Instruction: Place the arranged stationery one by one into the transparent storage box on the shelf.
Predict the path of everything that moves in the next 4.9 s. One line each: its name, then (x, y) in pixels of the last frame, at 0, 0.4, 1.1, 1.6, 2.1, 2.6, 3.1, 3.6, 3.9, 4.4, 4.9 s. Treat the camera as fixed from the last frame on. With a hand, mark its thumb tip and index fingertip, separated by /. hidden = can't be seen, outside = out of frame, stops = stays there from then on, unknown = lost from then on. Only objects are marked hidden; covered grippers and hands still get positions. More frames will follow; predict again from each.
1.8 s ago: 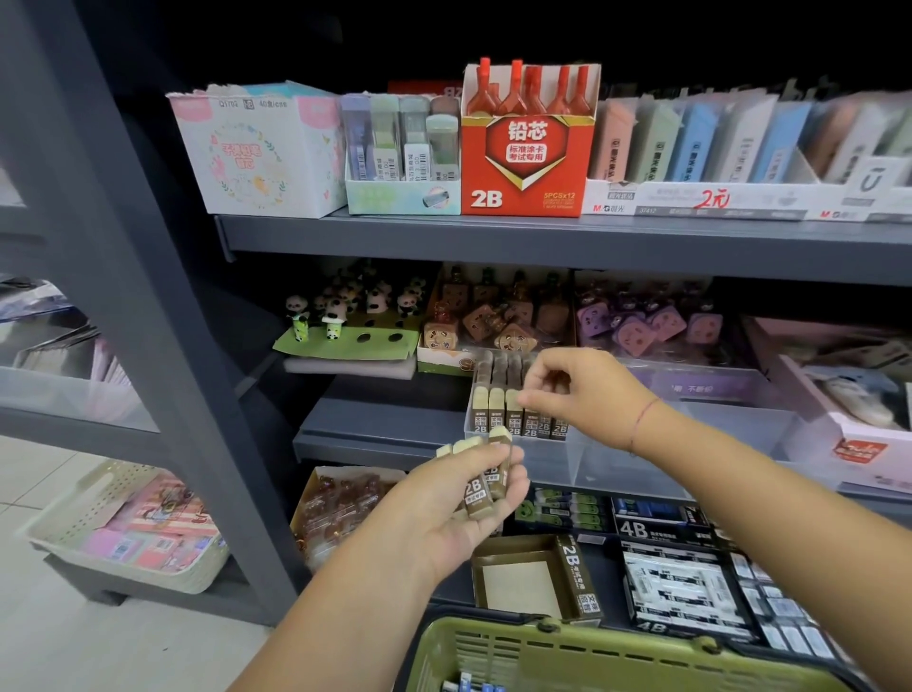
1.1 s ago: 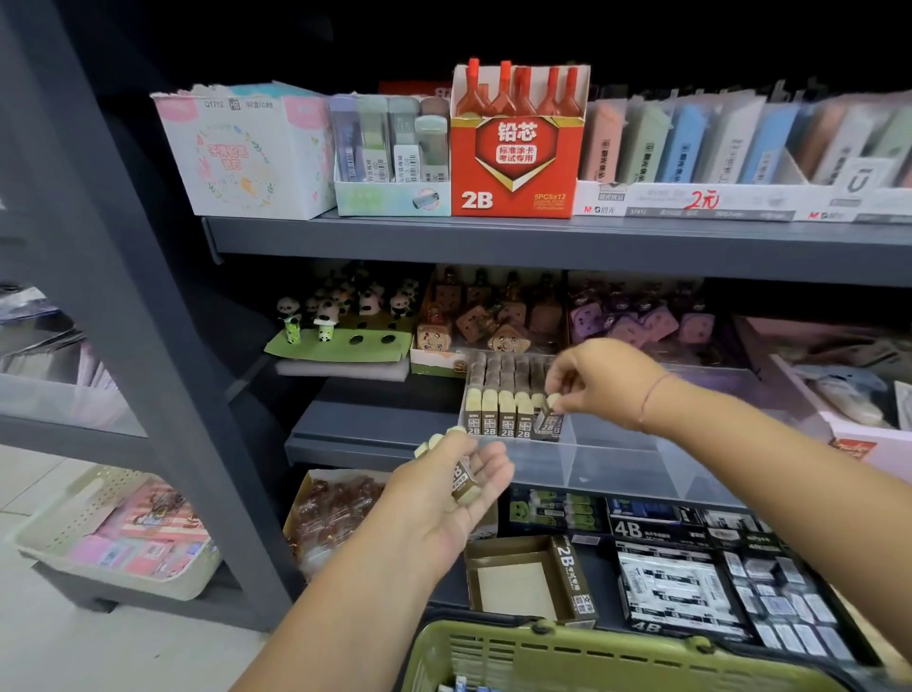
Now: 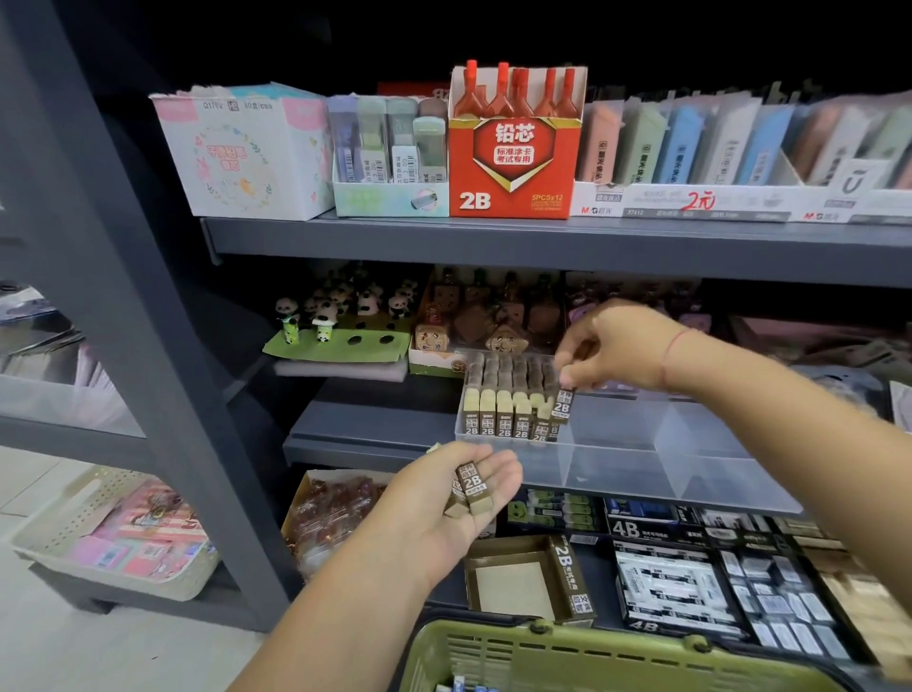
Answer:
bunch of brown 2B erasers: (469, 487) (471, 489) (470, 487) (472, 488) (471, 487) (470, 477) (415, 450) (426, 476) (441, 443) hidden hidden
brown 2B eraser: (563, 401) (551, 418) stops
brown 2B eraser: hidden hidden hidden hidden hidden hidden (498, 378) (472, 407) (469, 418) stops
left hand: (493, 450)/(509, 453) (498, 460)/(509, 458) (495, 456)/(504, 453) (497, 458)/(506, 454) (495, 457)/(504, 454) (500, 453)/(496, 454) (466, 432)/(469, 445) (419, 455)/(435, 447) (450, 430)/(447, 426) (447, 424)/(454, 418) (452, 432)/(454, 419)
right hand: (558, 383)/(558, 375) (541, 396)/(538, 392) (551, 412)/(535, 401) (547, 406)/(529, 400) (549, 405)/(538, 395) (548, 403)/(557, 402) (494, 366)/(501, 365) (470, 417)/(476, 399) (448, 392)/(455, 394) (502, 397)/(499, 390) (482, 418)/(490, 394)

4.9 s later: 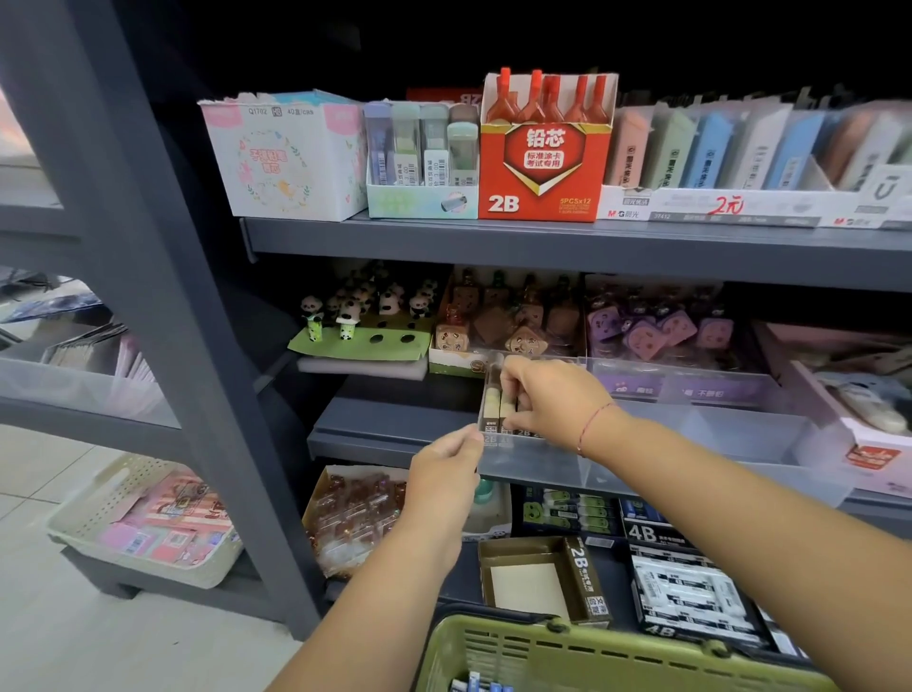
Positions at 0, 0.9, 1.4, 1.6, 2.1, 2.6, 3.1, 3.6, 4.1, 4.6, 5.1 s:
handful of brown 2B erasers: hidden outside outside outside outside (560, 655) (557, 610) (522, 509) (483, 477) (481, 479) (497, 478)
brown 2B eraser: hidden hidden hidden hidden hidden hidden hidden hidden (556, 381) (527, 417) (527, 422)
left hand: (474, 430)/(475, 418) (417, 676)/outside (416, 677)/outside (416, 678)/outside (468, 662)/(446, 617) (552, 585)/(591, 609) (563, 538)/(602, 569) (485, 423)/(581, 464) (501, 434)/(512, 454) (507, 447)/(503, 452) (521, 457)/(518, 445)
right hand: (502, 418)/(512, 394) outside outside outside outside (545, 633)/(552, 621) (555, 595)/(548, 559) (516, 551)/(498, 463) (556, 387)/(553, 362) (521, 422)/(516, 400) (515, 408)/(527, 410)

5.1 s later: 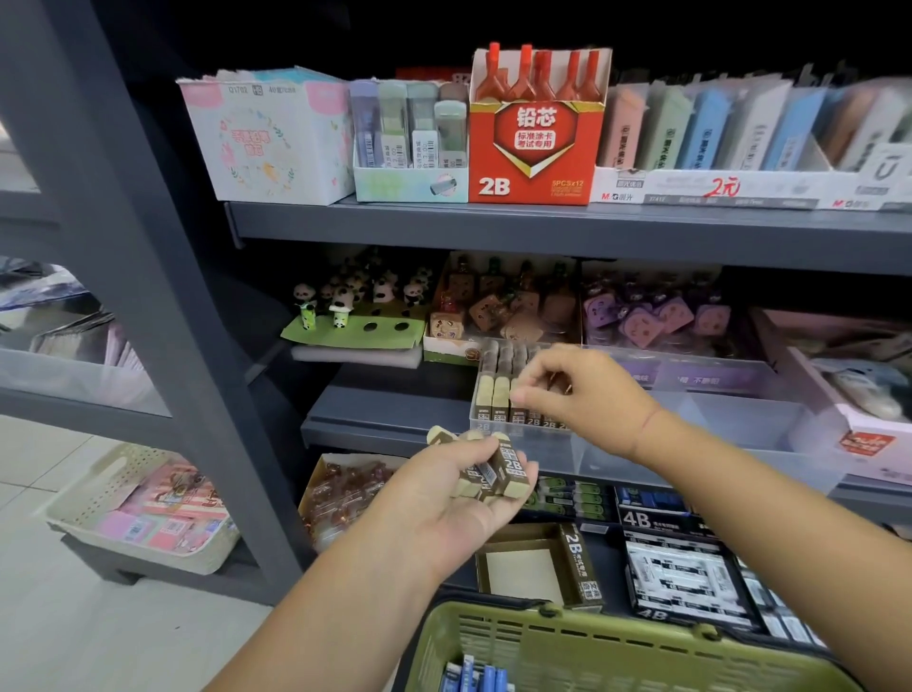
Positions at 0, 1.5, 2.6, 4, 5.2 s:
brown 2B eraser: hidden (526, 452) hidden (552, 411) (552, 411)
brown 2B eraser: hidden hidden (521, 455) (561, 397) (567, 413)
left hand: (512, 444)/(509, 433) (549, 457)/(545, 456) (538, 458)/(538, 449) (523, 441)/(525, 442) (511, 443)/(515, 451)
right hand: (507, 396)/(519, 397) (517, 430)/(510, 431) (515, 402)/(523, 415) (545, 374)/(536, 375) (552, 424)/(548, 390)

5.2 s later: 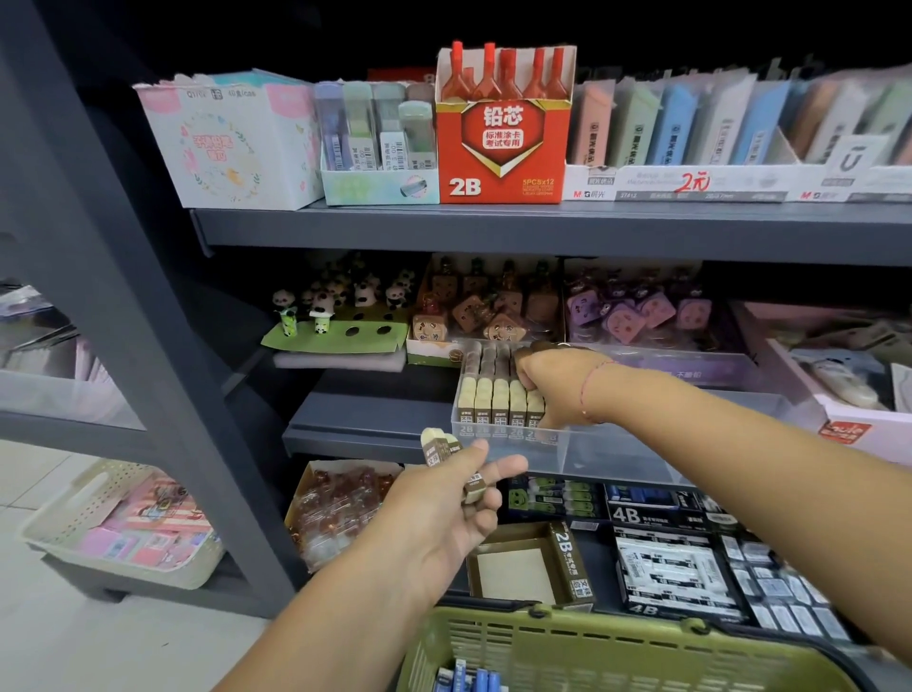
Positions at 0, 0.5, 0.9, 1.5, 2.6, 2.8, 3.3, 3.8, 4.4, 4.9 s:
handful of brown 2B erasers: (453, 462) (454, 458) (456, 438) (417, 449) hidden hidden hidden hidden hidden hidden
brown 2B eraser: hidden hidden hidden hidden (471, 401) (467, 404) (464, 422) stops
left hand: (491, 445)/(496, 453) (499, 445)/(502, 452) (511, 436)/(518, 437) (446, 452)/(460, 450) (449, 430)/(454, 409) (449, 430)/(451, 408) (448, 435)/(454, 417) (412, 636)/(402, 633) (412, 643)/(414, 655) (411, 643)/(409, 657)
right hand: (536, 423)/(530, 390) (511, 402)/(517, 386) (466, 425)/(466, 430) (466, 420)/(475, 400) (466, 384)/(464, 382) (461, 389)/(459, 387) (467, 413)/(471, 422) outside outside outside

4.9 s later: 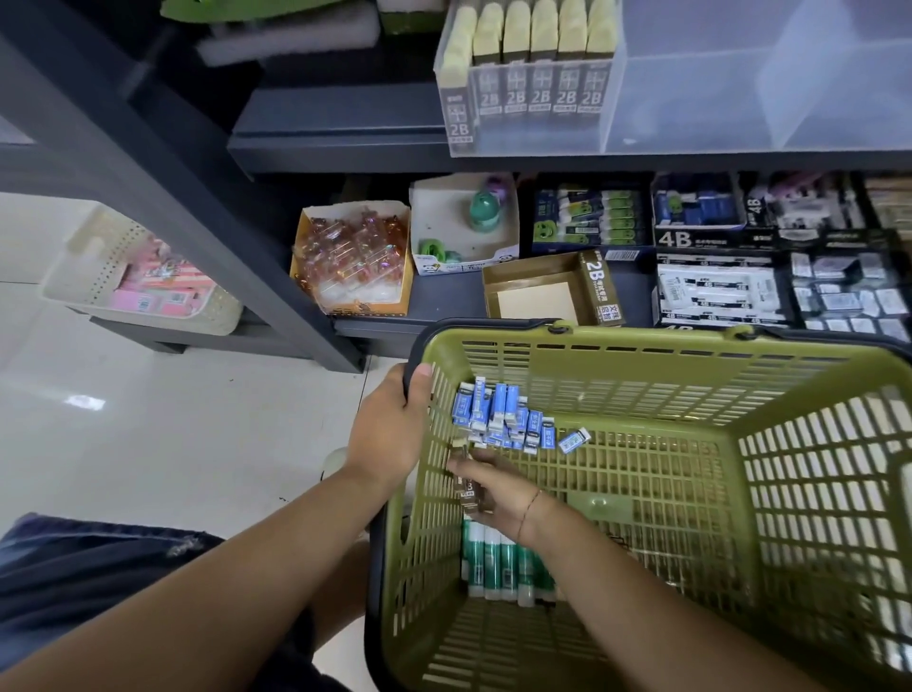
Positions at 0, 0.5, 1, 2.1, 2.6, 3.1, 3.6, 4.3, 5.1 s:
handful of brown 2B erasers: (472, 482) (572, 378) (593, 247) (383, 133) (383, 140) (415, 139) (410, 148) (423, 148) (428, 115)
brown 2B eraser: hidden hidden hidden (482, 48) (480, 48) outside outside hidden hidden
brown 2B eraser: hidden hidden hidden hidden hidden (475, 131) outside (477, 78) (456, 0)
left hand: (423, 362)/(426, 375) (563, 272)/(618, 314) (673, 150)/(716, 169) (405, 80)/(428, 73) (427, 109)/(436, 74) (472, 132)/(465, 75) (473, 133)/(489, 127) (477, 119)/(493, 134) (505, 101)/(513, 94)
right hand: (443, 466)/(462, 455) (555, 362)/(566, 320) (615, 266)/(605, 184) (477, 45)/(470, 32) (476, 24)/(488, 27) (441, 100)/(460, 112) outside (476, 65)/(488, 60) (473, 62)/(472, 98)

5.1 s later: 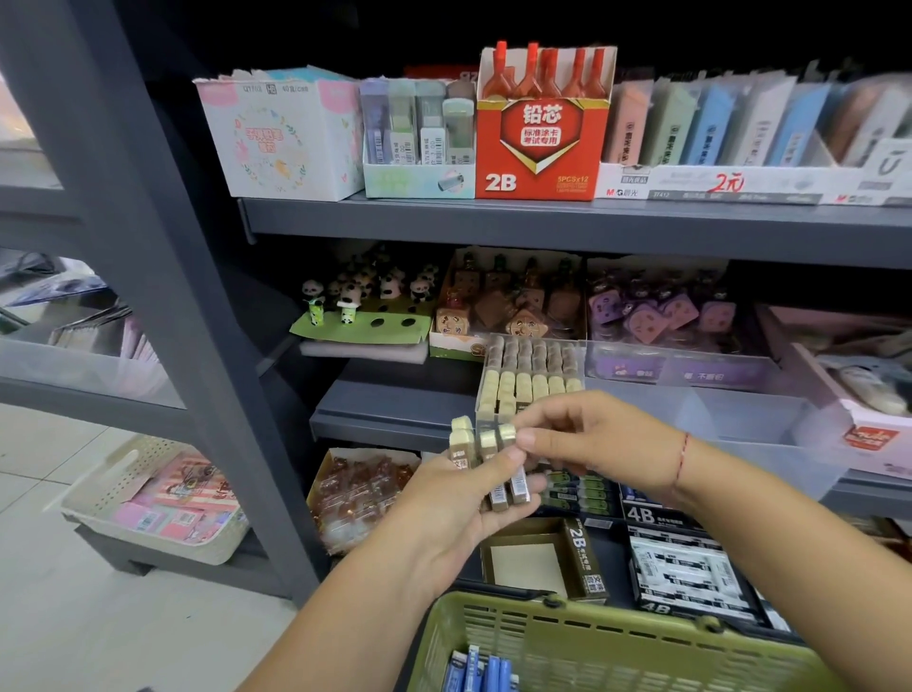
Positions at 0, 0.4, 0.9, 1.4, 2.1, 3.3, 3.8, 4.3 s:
handful of brown 2B erasers: (480, 457) (466, 448) (449, 440) (445, 440) (451, 440) (471, 444) (457, 443) (454, 443)
brown 2B eraser: (514, 464) (567, 380) (518, 371) (514, 371) (533, 403) hidden hidden hidden
brown 2B eraser: hidden hidden hidden hidden hidden (545, 401) (536, 378) (548, 387)
left hand: (527, 455)/(529, 444) (509, 441)/(512, 444) (491, 433)/(490, 436) (487, 436)/(484, 434) (491, 429)/(494, 438) (516, 446)/(525, 450) (503, 444)/(514, 454) (501, 444)/(512, 452)
right hand: (512, 440)/(506, 448) (553, 359)/(569, 371) (510, 366)/(523, 365) (510, 363)/(522, 362) (527, 394)/(532, 389) (552, 386)/(550, 388) (539, 361)/(553, 365) (554, 361)/(553, 366)

